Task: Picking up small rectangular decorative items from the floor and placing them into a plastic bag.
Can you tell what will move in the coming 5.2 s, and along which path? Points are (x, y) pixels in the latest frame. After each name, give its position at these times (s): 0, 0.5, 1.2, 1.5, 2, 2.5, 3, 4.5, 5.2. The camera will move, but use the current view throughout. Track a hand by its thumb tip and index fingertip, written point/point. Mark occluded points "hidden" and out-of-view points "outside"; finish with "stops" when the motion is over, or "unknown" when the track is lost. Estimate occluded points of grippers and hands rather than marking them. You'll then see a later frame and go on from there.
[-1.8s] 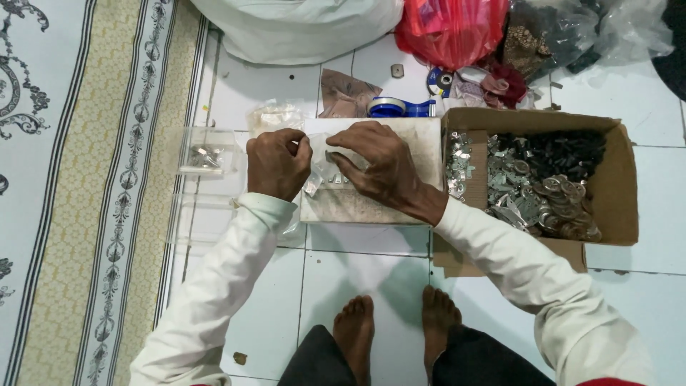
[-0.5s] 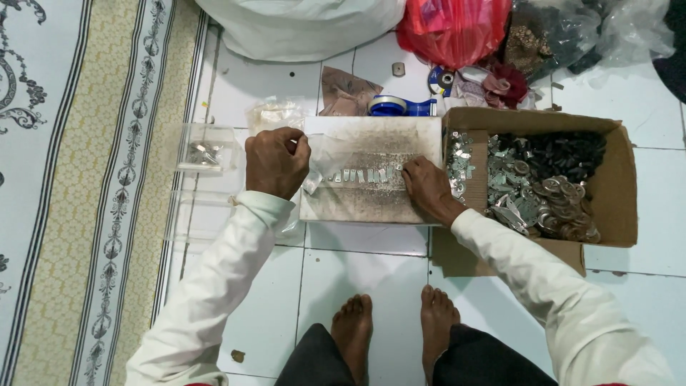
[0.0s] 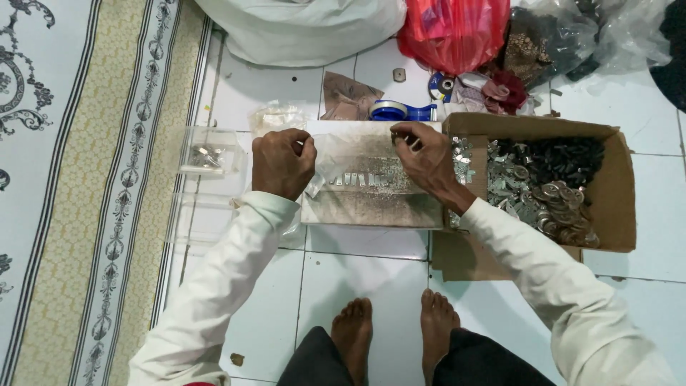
small rectangular silver piece: (394, 138) (351, 131) hidden hidden hidden hidden hidden hidden hidden
small rectangular silver piece: (385, 179) (384, 177) (383, 175) (388, 170) (380, 143) (355, 134) hidden hidden hidden
right hand: (399, 140)/(391, 130) (358, 135)/(347, 128) (386, 176)/(387, 168) (388, 175)/(392, 163) (383, 149)/(381, 141) (357, 135)/(355, 129) (366, 182)/(374, 167) (359, 161)/(359, 152) (356, 178)/(359, 165)

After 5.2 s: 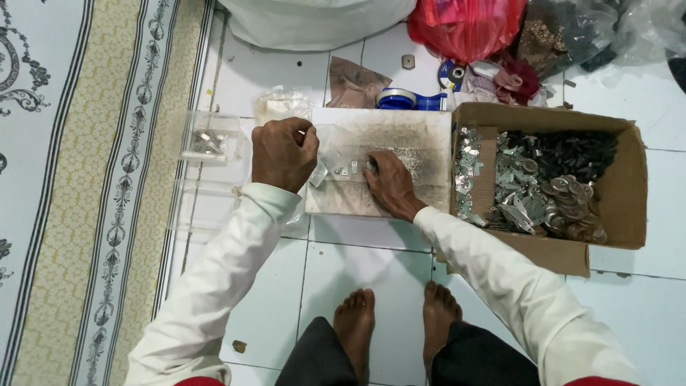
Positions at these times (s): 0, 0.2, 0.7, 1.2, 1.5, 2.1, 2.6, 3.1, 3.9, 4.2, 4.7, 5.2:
small rectangular silver piece: (370, 165) (371, 163) (384, 141) (332, 150) hidden hidden hidden hidden hidden hidden hidden hidden
small rectangular silver piece: (354, 167) (354, 167) (354, 167) (354, 167) (354, 167) (359, 164) (363, 161) (364, 103) hidden hidden hidden hidden
small rectangular silver piece: (337, 170) (337, 170) (337, 170) (337, 170) (337, 170) (337, 170) (337, 170) (337, 170) (341, 165) (344, 162) (346, 166) (351, 104)
left hand: (306, 132)/(311, 130) (306, 132)/(310, 130) (307, 132)/(311, 129) (307, 131)/(311, 130) (304, 130)/(309, 127) (306, 130)/(311, 129) (306, 131)/(310, 128) (308, 131)/(312, 128) (289, 128)/(293, 126) (288, 129)/(292, 129) (293, 130)/(297, 128) (298, 131)/(304, 130)
right hand: (365, 170)/(369, 156) (368, 172)/(377, 163) (387, 148)/(383, 137) (343, 134)/(332, 123) (363, 149)/(361, 140) (356, 169)/(359, 158) (362, 167)/(369, 168) (369, 102)/(366, 103) (332, 166)/(346, 164) (340, 168)/(347, 165) (351, 171)/(355, 169) (351, 110)/(351, 99)

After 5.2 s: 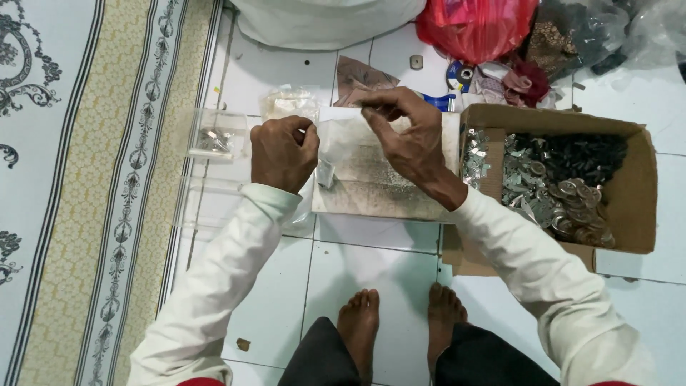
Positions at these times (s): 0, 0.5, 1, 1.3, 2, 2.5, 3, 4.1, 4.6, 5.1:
small clear plastic bag: (333, 153) (330, 157) (350, 175) (361, 158) (398, 154) (391, 132) (378, 158) (380, 169) stops
left hand: (306, 129)/(312, 128) (309, 131)/(313, 129) (330, 136)/(336, 135) (329, 143)/(338, 142) (369, 144)/(369, 132) (379, 150)/(395, 143) (370, 204)/(383, 183) (361, 210)/(364, 205) (365, 205)/(361, 208) (362, 201)/(358, 209)
right hand: (359, 108)/(360, 98) (341, 155)/(336, 138) (360, 160)/(355, 167) (388, 170)/(389, 165) (414, 123)/(407, 88) (418, 152)/(413, 140) (397, 195)/(385, 170) (403, 213)/(396, 204) (398, 204)/(405, 210) (397, 198)/(407, 206)

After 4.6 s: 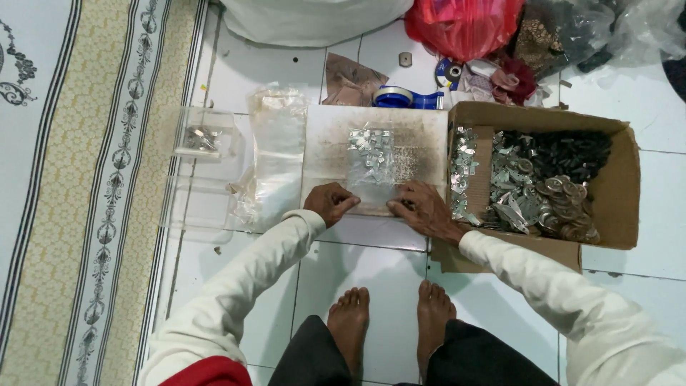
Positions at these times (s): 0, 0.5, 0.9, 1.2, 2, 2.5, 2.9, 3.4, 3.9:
small clear plastic bag: (371, 164) (371, 163) (371, 164) (370, 164) (372, 149) (371, 152) (374, 164) stops
left hand: (356, 203)/(352, 206) (352, 199)/(349, 207) (353, 198)/(345, 208) (358, 201)/(356, 202) (358, 179)/(360, 174) (362, 190)/(362, 187) (361, 208)/(363, 204) (355, 198)/(354, 190) (359, 200)/(363, 200)
right hand: (389, 202)/(396, 208) (388, 196)/(398, 203) (386, 195)/(399, 201) (387, 198)/(387, 194) (390, 174)/(394, 170) (398, 191)/(395, 185) (393, 206)/(394, 206) (398, 193)/(403, 201) (397, 199)/(391, 186)

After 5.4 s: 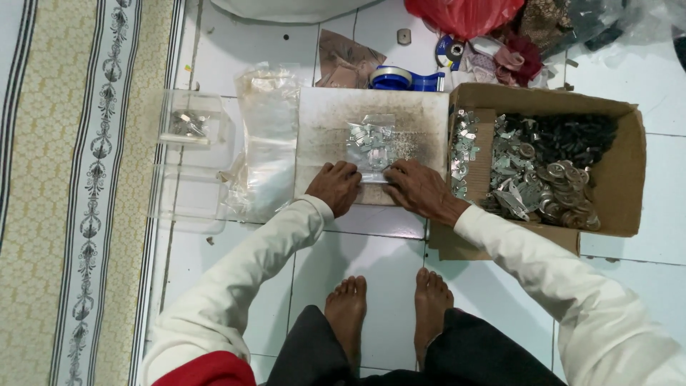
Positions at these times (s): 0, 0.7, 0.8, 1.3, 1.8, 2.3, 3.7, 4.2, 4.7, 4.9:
left hand: (357, 186)/(356, 181) (361, 180)/(358, 173) (361, 178)/(359, 172) (356, 163)/(353, 158) (372, 187)/(378, 167) (374, 192)/(380, 169) stops
right hand: (389, 186)/(388, 177) (386, 175)/(394, 175) (389, 169)/(395, 171) (391, 163)/(392, 160) (392, 175)/(390, 172) (437, 85)/(433, 81) (438, 93)/(446, 95) (432, 90)/(452, 87) (436, 94)/(436, 77) (441, 95)/(438, 81)

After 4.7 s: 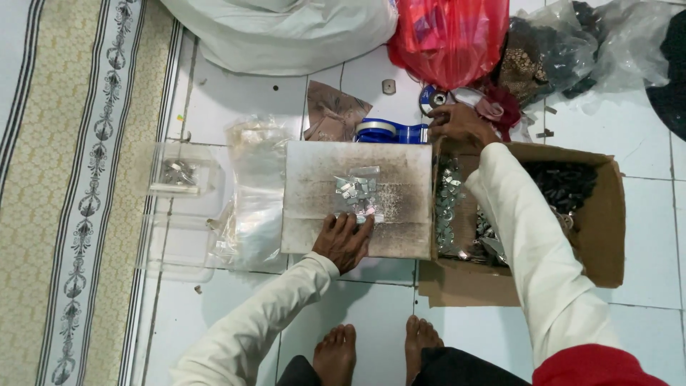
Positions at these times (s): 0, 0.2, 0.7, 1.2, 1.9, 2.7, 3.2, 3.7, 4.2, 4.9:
strip of clear tape: hidden (431, 127) (432, 127) (382, 159) (350, 195) (351, 193) (353, 191) hidden hidden hidden
left hand: (366, 236)/(373, 215) (367, 236)/(373, 215) (366, 237)/(373, 216) (366, 234)/(372, 214) (368, 234)/(368, 217) (370, 234)/(367, 220) (370, 233)/(364, 224) (368, 232)/(372, 210) (346, 220)/(341, 201) (336, 208)/(324, 206)
right hand: (427, 134)/(427, 117) (432, 135)/(429, 121) (435, 134)/(433, 123) (394, 172)/(380, 150) (365, 210)/(352, 193) (365, 209)/(350, 187) (363, 197)/(352, 172) (366, 198)/(362, 171) (364, 189)/(363, 165) (357, 200)/(366, 191)

